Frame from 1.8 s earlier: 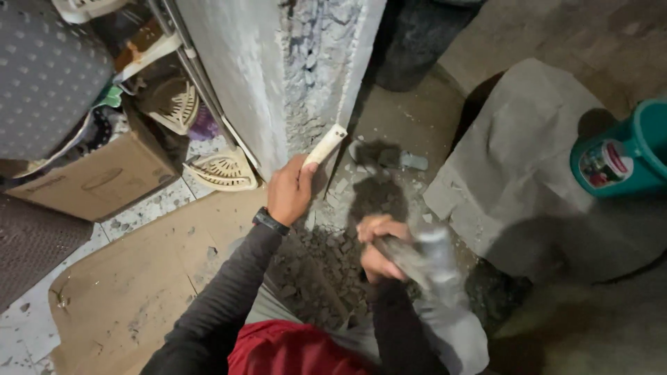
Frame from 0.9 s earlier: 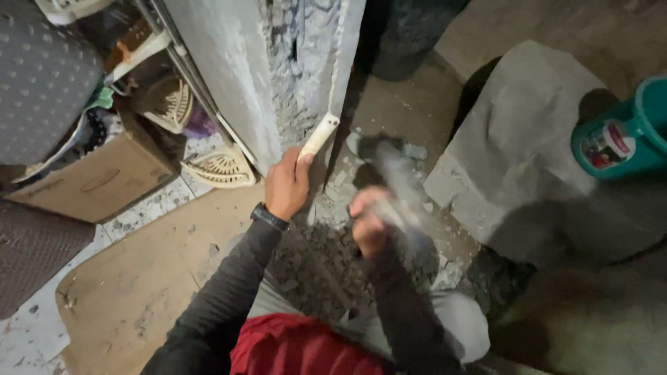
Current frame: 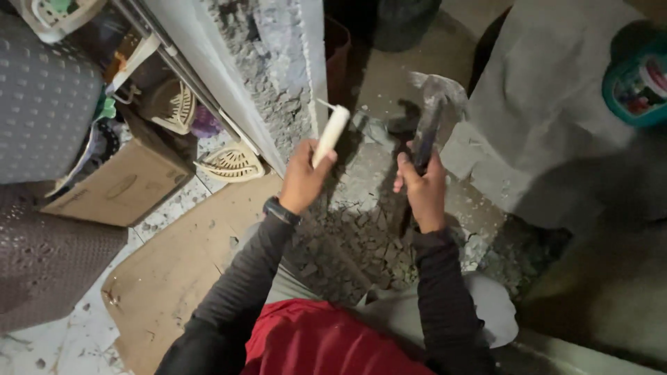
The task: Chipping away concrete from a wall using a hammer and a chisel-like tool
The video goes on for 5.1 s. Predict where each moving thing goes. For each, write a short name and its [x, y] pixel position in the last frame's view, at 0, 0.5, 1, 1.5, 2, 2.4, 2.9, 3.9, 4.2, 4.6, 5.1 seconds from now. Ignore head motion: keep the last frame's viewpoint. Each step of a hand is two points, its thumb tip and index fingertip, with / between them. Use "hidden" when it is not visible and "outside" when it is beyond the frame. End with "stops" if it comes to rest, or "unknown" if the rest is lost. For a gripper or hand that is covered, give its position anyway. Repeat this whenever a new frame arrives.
claw hammer: [425, 141] [434, 128] [423, 128] [414, 120] [393, 116] [396, 128] [430, 110] [362, 115] [411, 103] [413, 100] [400, 123]
white-handled nail chisel: [329, 136] [319, 114] [317, 109] [314, 107] [313, 106] [320, 110] [316, 109] [313, 105] [312, 106] [311, 111] [317, 154]
left hand: [334, 157]/[322, 158] [316, 129]/[320, 136] [312, 121]/[321, 134] [308, 118]/[321, 123] [303, 116]/[319, 121] [310, 120]/[324, 127] [311, 119]/[326, 126] [309, 120]/[323, 127] [307, 119]/[322, 127] [307, 120]/[320, 129] [314, 172]/[311, 171]
right hand: [400, 156]/[406, 151] [428, 146]/[407, 150] [406, 144]/[375, 157] [392, 128]/[366, 149] [373, 130]/[354, 159] [388, 145]/[370, 158] [422, 129]/[378, 157] [366, 125]/[357, 157] [380, 114]/[364, 150] [385, 125]/[371, 134] [400, 127]/[385, 155]

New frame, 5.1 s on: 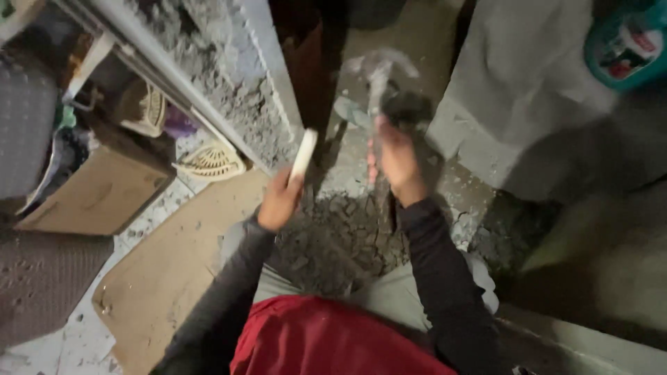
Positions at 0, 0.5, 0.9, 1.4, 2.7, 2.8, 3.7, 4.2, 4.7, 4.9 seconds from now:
claw hammer: [378, 120] [428, 101] [434, 116] [410, 101] [345, 122] [368, 112] [376, 119] [392, 121] [365, 108] [344, 120]
white-handled nail chisel: [302, 159] [290, 117] [286, 112] [291, 116] [286, 109] [282, 121] [276, 110] [288, 118] [289, 113] [290, 113]
left hand: [301, 178]/[298, 177] [289, 135]/[297, 146] [283, 127]/[297, 135] [282, 132]/[300, 137] [276, 127]/[294, 131] [276, 130]/[293, 133] [268, 127]/[278, 144] [280, 131]/[295, 141] [286, 127]/[301, 140] [285, 126]/[301, 138]
right hand: [378, 123]/[368, 153] [437, 115]/[401, 153] [424, 125]/[396, 121] [403, 121]/[369, 140] [343, 128]/[337, 156] [363, 116]/[349, 150] [373, 122]/[363, 153] [402, 118]/[379, 152] [368, 114]/[350, 145] [361, 120]/[349, 147]

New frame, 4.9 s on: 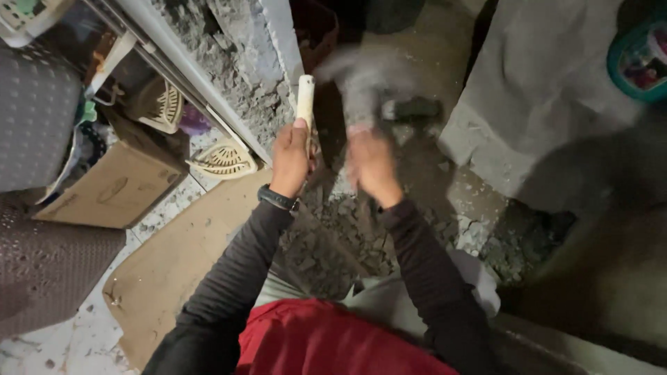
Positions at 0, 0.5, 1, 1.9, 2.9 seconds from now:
claw hammer: [361, 120] [356, 137] [358, 202] [349, 224] [331, 199]
white-handled nail chisel: [304, 108] [303, 144] [297, 157] [298, 157] [308, 151]
left hand: [298, 122]/[313, 135] [302, 161]/[293, 159] [304, 171]/[293, 164] [310, 166]/[293, 170] [310, 169]/[301, 166]
right hand: [379, 122]/[363, 149] [355, 141]/[352, 165] [355, 231]/[366, 236] [351, 237]/[367, 213] [331, 212]/[353, 206]

